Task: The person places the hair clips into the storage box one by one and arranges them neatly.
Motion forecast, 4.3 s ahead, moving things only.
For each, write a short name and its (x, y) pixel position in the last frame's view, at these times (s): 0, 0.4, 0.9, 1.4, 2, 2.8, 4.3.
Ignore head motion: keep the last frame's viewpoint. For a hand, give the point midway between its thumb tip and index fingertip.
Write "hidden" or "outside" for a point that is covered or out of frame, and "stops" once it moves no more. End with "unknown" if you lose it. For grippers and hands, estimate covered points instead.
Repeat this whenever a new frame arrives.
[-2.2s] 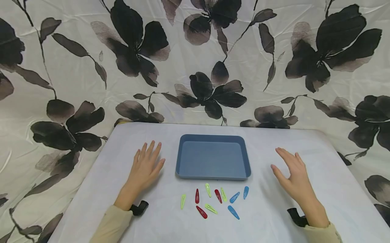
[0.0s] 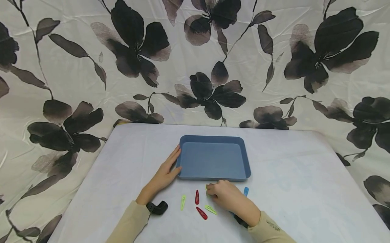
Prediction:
lime green hair clip: (208, 190) (207, 189) (205, 185) (203, 180) (205, 158) (198, 139) (193, 149)
right hand: (208, 195) (205, 195) (201, 189) (196, 179) (198, 155) (192, 135) (188, 146)

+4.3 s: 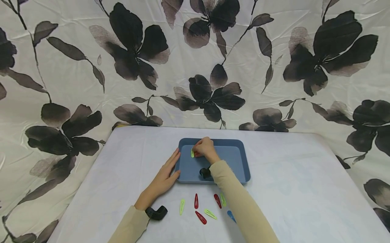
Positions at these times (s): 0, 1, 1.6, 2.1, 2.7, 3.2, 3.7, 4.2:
red hair clip: (196, 201) (196, 201) (196, 201) (196, 201) (196, 201) (196, 200) (195, 200) (192, 192)
right hand: (187, 149) (186, 152) (189, 148) (190, 160) (190, 196) (190, 202) (190, 201) (187, 194)

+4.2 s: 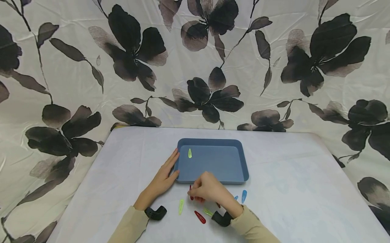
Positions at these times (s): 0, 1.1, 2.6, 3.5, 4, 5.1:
red hair clip: (191, 192) (197, 141) (200, 152) stops
right hand: (186, 194) (191, 142) (195, 152) stops

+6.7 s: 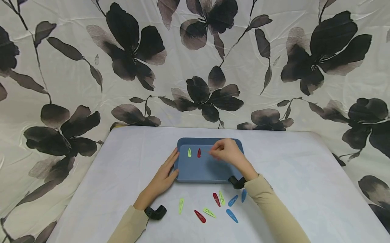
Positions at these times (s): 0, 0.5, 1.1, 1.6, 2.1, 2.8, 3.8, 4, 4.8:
blue hair clip: (244, 196) (244, 196) (244, 196) (244, 199) (249, 202) (248, 202) (233, 169) (227, 160) (214, 140)
right hand: (204, 152) (221, 161) (239, 188) (237, 198) (241, 200) (243, 200) (226, 169) (221, 161) (208, 140)

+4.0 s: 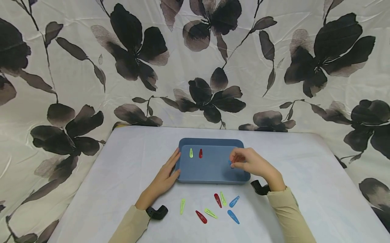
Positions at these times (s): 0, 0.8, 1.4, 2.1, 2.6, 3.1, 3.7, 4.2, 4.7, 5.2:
blue hair clip: (231, 164) (217, 143) (211, 151) (211, 155) stops
right hand: (225, 164) (211, 143) (205, 148) (205, 153) (206, 153) (206, 154) (208, 153) (212, 153) (219, 162) (222, 185)

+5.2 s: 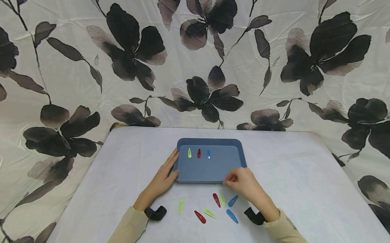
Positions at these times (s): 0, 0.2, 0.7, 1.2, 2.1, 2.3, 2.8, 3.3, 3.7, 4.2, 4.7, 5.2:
lime green hair clip: (222, 199) (222, 199) (222, 199) (221, 198) (219, 168) (219, 158) (219, 144) (218, 145) (217, 149) (217, 153) stops
right hand: (219, 182) (217, 192) (216, 198) (215, 197) (213, 170) (213, 159) (212, 143) (213, 145) (213, 149) (213, 153) stops

